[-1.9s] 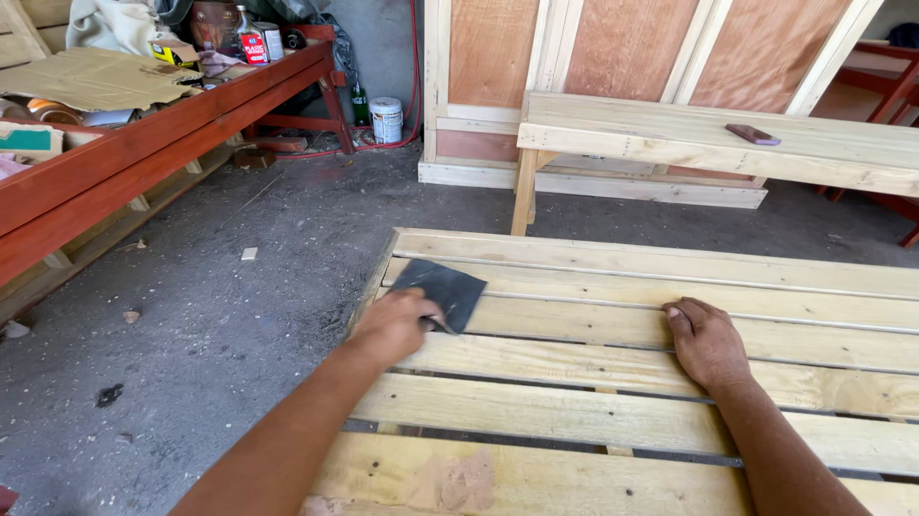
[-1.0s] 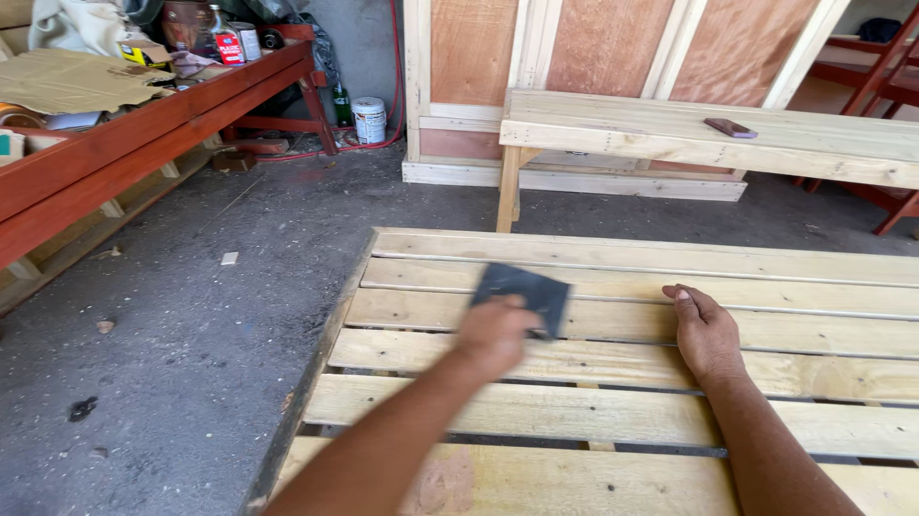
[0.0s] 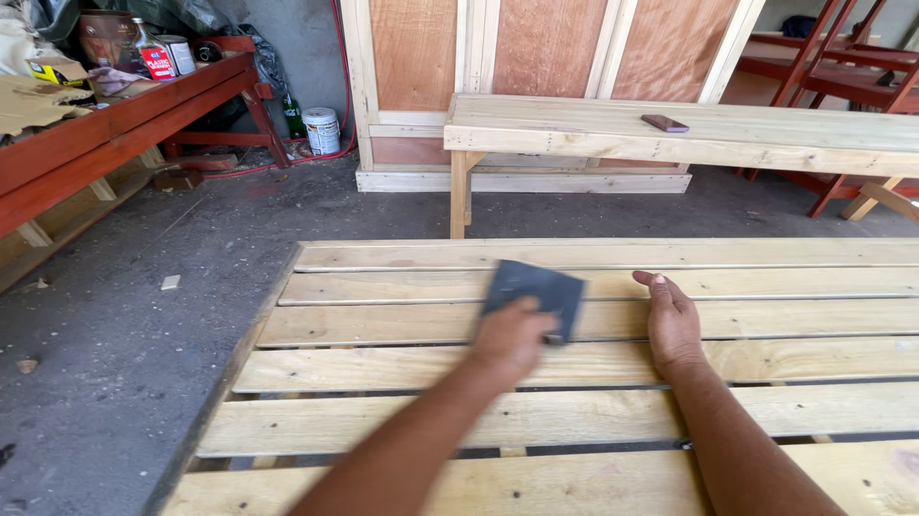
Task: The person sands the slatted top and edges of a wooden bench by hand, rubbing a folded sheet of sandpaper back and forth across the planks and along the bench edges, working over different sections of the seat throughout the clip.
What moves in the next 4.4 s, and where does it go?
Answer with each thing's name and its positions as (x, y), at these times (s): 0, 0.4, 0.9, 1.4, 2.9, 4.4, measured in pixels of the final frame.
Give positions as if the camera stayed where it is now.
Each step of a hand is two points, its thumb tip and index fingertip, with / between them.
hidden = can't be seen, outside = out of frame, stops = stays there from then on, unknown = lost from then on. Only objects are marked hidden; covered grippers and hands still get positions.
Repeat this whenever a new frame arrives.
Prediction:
dark folded sandpaper sheet: (533, 298) (579, 298) (601, 302) (705, 303) (796, 310) (514, 296)
left hand: (529, 336)/(557, 323) (580, 340)/(608, 326) (602, 346)/(620, 347) (724, 350)/(733, 349) (825, 343)/(825, 326) (530, 322)/(532, 291)
right hand: (659, 276)/(633, 276) (660, 271)/(645, 265) (742, 272)/(712, 275) (895, 299)/(855, 300) outside (599, 311)/(609, 287)

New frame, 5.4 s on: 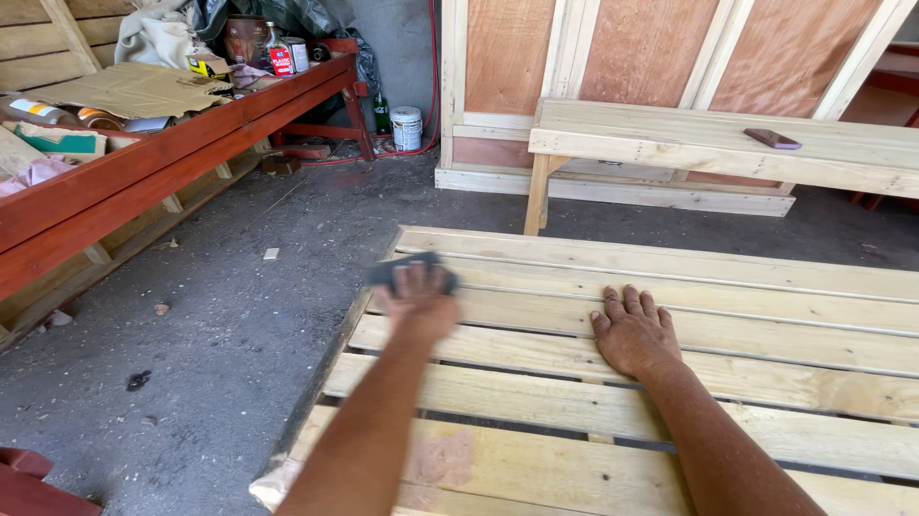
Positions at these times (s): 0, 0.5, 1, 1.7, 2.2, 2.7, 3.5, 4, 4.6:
dark folded sandpaper sheet: (412, 274) (431, 262) (468, 257) (401, 275) (399, 263) (401, 252) (406, 268) (383, 335) (378, 338)
left hand: (460, 296)/(444, 268) (458, 290)/(454, 261) (483, 287)/(488, 257) (427, 298)/(412, 267) (422, 279)/(405, 250) (421, 264)/(404, 238) (422, 287)/(407, 261) (391, 366)/(382, 329) (395, 366)/(381, 328)
right hand: (597, 311)/(609, 285) (596, 310)/(606, 285) (587, 300)/(601, 278) (561, 298)/(577, 271) (446, 295)/(459, 268) (444, 296)/(454, 268) (445, 295)/(453, 269) (446, 292)/(453, 265) (441, 298)/(445, 271)

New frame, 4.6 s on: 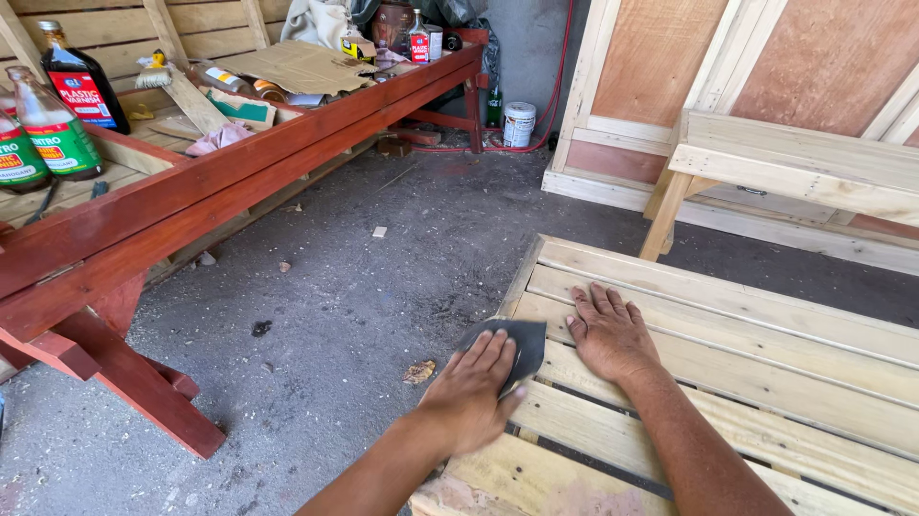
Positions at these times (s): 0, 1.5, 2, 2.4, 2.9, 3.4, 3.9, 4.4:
dark folded sandpaper sheet: (505, 348) (499, 367) (504, 334) (497, 348) (501, 357) (496, 366) (510, 342) (527, 312)
left hand: (523, 383)/(506, 338) (513, 408)/(491, 353) (510, 369)/(494, 330) (501, 386)/(486, 340) (504, 400)/(484, 352) (501, 410)/(482, 359) (518, 381)/(498, 336) (540, 336)/(522, 298)
right hand: (570, 318)/(575, 289) (542, 315)/(546, 283) (541, 315)/(546, 284) (541, 314)/(545, 282) (542, 316)/(547, 286) (546, 317)/(548, 288) (555, 322)/(555, 294) (561, 312)/(558, 287)

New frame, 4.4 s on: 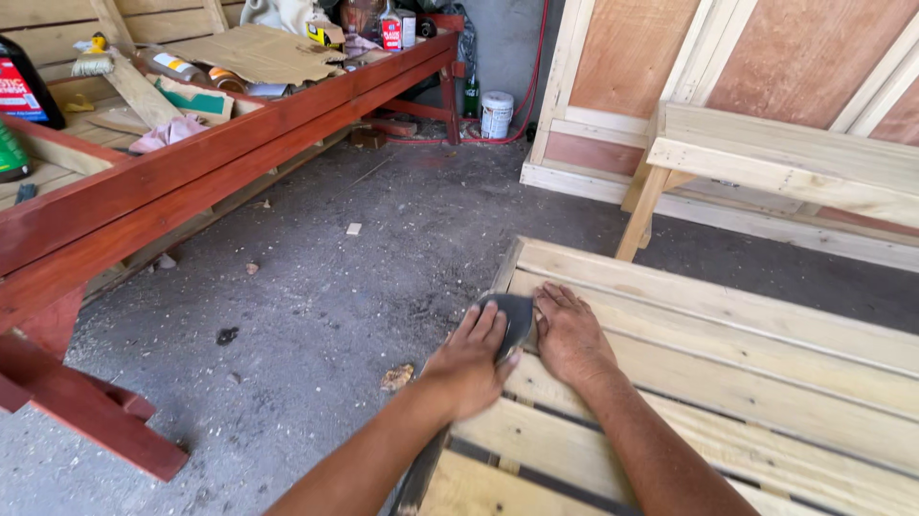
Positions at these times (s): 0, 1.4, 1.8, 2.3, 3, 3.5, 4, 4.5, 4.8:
dark folded sandpaper sheet: (507, 318) (504, 268) (489, 297) (495, 270) (481, 310) (479, 326) (485, 337) (485, 332) (506, 252)
left hand: (521, 344)/(502, 303) (508, 274)/(525, 297) (498, 294)/(515, 312) (498, 261)/(522, 273) (485, 312)/(505, 329) (477, 330)/(503, 352) (479, 342)/(491, 351) (480, 332)/(491, 346) (510, 253)/(525, 277)
right hand: (543, 317)/(539, 290) (517, 286)/(523, 262) (517, 286)/(522, 263) (518, 286)/(526, 263) (516, 277)/(522, 261) (523, 265)/(526, 255) (535, 251)/(540, 242) (550, 242)/(551, 236) (550, 243)/(550, 236)

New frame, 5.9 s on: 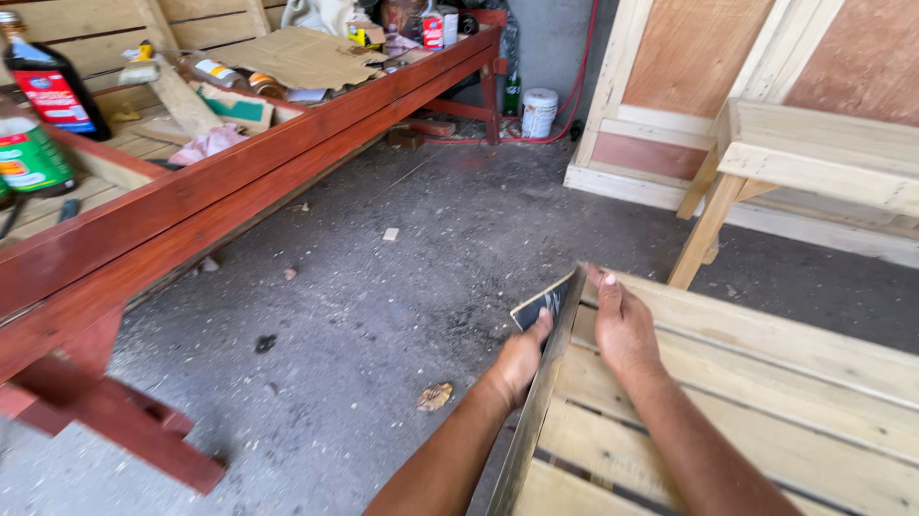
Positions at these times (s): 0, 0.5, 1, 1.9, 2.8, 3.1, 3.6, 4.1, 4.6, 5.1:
dark folded sandpaper sheet: (546, 304) (526, 336) (500, 391) (455, 482) (482, 438) (453, 474) (434, 478) (399, 475) (395, 491) outside
left hand: (548, 306)/(575, 330) (523, 351)/(549, 382) (495, 408)/(522, 432) (444, 489)/(480, 487) (476, 468)/(498, 475) (449, 493)/(473, 494) (419, 505)/(457, 504) outside/(456, 492) outside/(460, 499) outside/(449, 499)
right hand: (610, 274)/(591, 270) (593, 303)/(566, 298) (587, 322)/(555, 314) (562, 382)/(541, 358) (553, 362)/(532, 346) (549, 357)/(529, 345) (543, 356)/(524, 348) (535, 358)/(518, 348) (532, 361)/(516, 353) (529, 362)/(512, 352)

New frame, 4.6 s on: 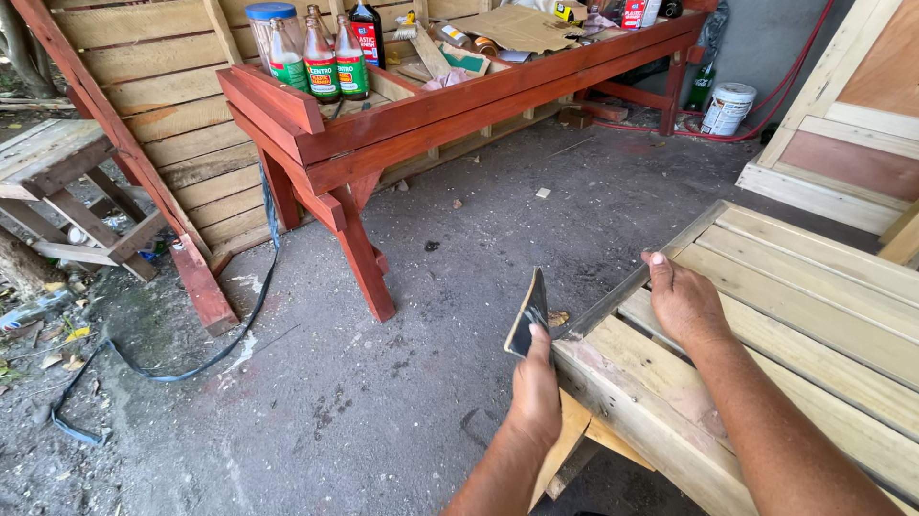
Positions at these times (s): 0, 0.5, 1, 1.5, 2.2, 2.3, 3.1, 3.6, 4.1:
dark folded sandpaper sheet: (528, 317) (529, 343) (530, 346) (548, 331) (536, 333) (536, 327) (528, 352) (546, 316) (555, 316)
right hand: (658, 256)/(644, 260) (655, 255)/(640, 258) (656, 254)/(641, 258) (657, 253)/(642, 258) (656, 254)/(639, 260) (656, 254)/(639, 260) (652, 255)/(635, 262) (651, 254)/(635, 262) (642, 266)/(633, 268)

